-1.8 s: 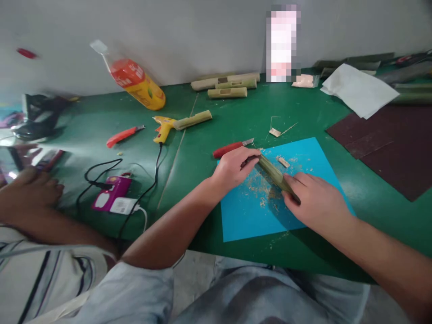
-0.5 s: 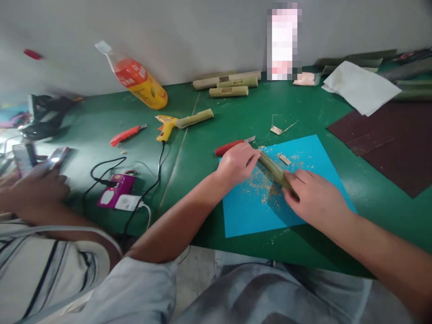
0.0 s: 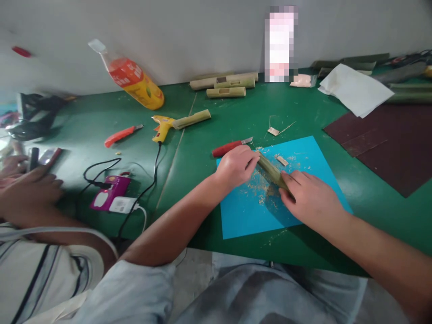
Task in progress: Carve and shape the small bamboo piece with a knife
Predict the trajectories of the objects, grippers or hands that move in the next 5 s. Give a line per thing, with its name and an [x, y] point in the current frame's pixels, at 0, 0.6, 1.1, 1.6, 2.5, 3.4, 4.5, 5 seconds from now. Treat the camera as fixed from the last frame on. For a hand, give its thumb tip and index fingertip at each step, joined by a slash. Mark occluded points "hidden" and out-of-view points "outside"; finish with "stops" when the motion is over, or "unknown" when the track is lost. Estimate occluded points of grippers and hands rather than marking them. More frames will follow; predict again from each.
left hand: [262, 162]/[263, 164] [263, 164]/[263, 166] [262, 162]/[262, 165] [265, 165]/[264, 167] [265, 165]/[266, 165] [267, 167]/[271, 165] [256, 148]/[255, 153] [256, 155]/[257, 151]

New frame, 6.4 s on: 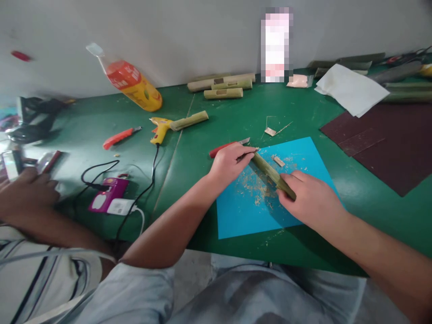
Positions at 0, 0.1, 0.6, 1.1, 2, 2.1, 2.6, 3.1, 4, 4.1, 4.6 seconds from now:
small folded dark brown sandpaper piece: [243, 157] [243, 159] [247, 160] hidden hidden hidden hidden hidden [261, 168] [248, 166] [267, 172]
left hand: [253, 153]/[257, 150] [253, 155]/[257, 151] [261, 165]/[264, 163] [262, 166]/[265, 165] [260, 168]/[264, 165] [261, 168]/[264, 165] [261, 170]/[265, 167] [264, 173]/[269, 169] [261, 169]/[265, 168] [261, 169]/[264, 168] [263, 173]/[268, 170]

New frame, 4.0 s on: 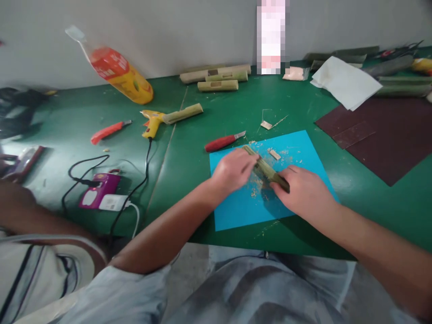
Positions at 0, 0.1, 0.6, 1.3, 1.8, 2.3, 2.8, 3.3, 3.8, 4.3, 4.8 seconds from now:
small folded dark brown sandpaper piece: [257, 160] [244, 159] [263, 164] [259, 164] [257, 165] [257, 166] [261, 168] [253, 164] [246, 159] [238, 154] hidden
left hand: [257, 162]/[261, 160] [257, 161]/[260, 160] [259, 165]/[264, 162] [253, 160]/[257, 159] [252, 161]/[256, 160] [251, 160]/[255, 159] [253, 163]/[258, 162] [250, 159]/[254, 157] [250, 159]/[254, 158] [248, 158]/[252, 157] [254, 166]/[259, 163]

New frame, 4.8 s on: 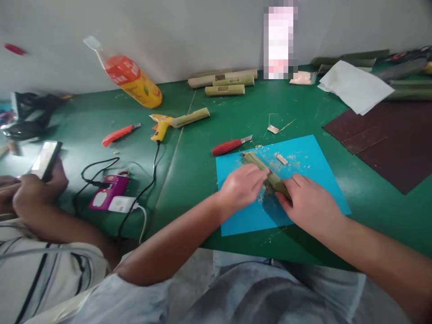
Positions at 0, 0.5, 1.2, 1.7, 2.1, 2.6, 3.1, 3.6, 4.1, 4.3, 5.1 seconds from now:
green bamboo tube with slanted ends: [269, 176] [270, 175] [270, 173] [270, 174] [270, 176] [269, 174] [270, 173] [273, 177] [279, 168] stops
small folded dark brown sandpaper piece: hidden hidden [247, 157] [246, 159] [259, 167] [241, 166] [240, 161] [254, 158] [240, 159] [240, 158] [244, 152]
left hand: [262, 171]/[266, 168] [257, 166]/[261, 164] [253, 164]/[258, 161] [254, 164]/[258, 162] [255, 165]/[259, 162] [255, 167]/[259, 164] [254, 163]/[258, 162] [254, 152]/[255, 159] [250, 157]/[253, 152] [251, 156]/[256, 150] [252, 150]/[257, 146]
right hand: [281, 191]/[285, 192] [281, 189]/[285, 191] [281, 189]/[285, 191] [281, 189]/[285, 191] [281, 190]/[285, 191] [281, 189]/[285, 191] [281, 190]/[285, 191] [281, 191]/[286, 192] [289, 182]/[294, 181] [288, 182]/[293, 180] [285, 182]/[291, 182]

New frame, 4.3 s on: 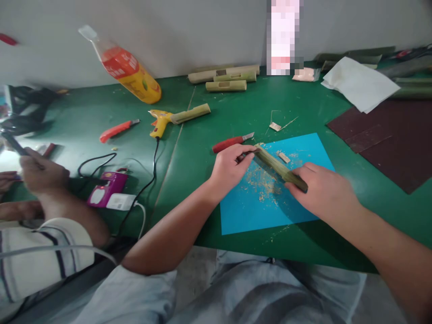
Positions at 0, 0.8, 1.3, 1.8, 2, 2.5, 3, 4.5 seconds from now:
small folded dark brown sandpaper piece: [242, 157] [246, 150] [246, 154] [253, 148] [257, 151] [257, 151] [257, 149] [248, 154]

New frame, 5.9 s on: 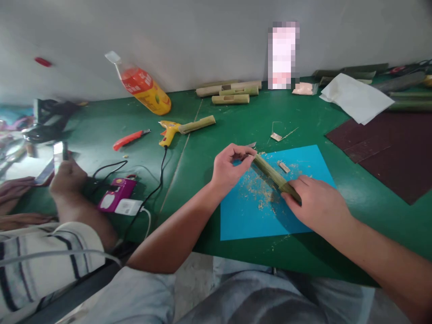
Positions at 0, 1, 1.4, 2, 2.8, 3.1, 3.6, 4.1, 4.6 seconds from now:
small folded dark brown sandpaper piece: [238, 159] [243, 160] [250, 160] [245, 163] [246, 165] [249, 171] [249, 170] [252, 175] hidden
left hand: [252, 156]/[249, 156] [249, 156]/[257, 152] [259, 164]/[258, 156] [252, 161]/[257, 156] [256, 164]/[260, 163] [257, 167]/[260, 166] stops

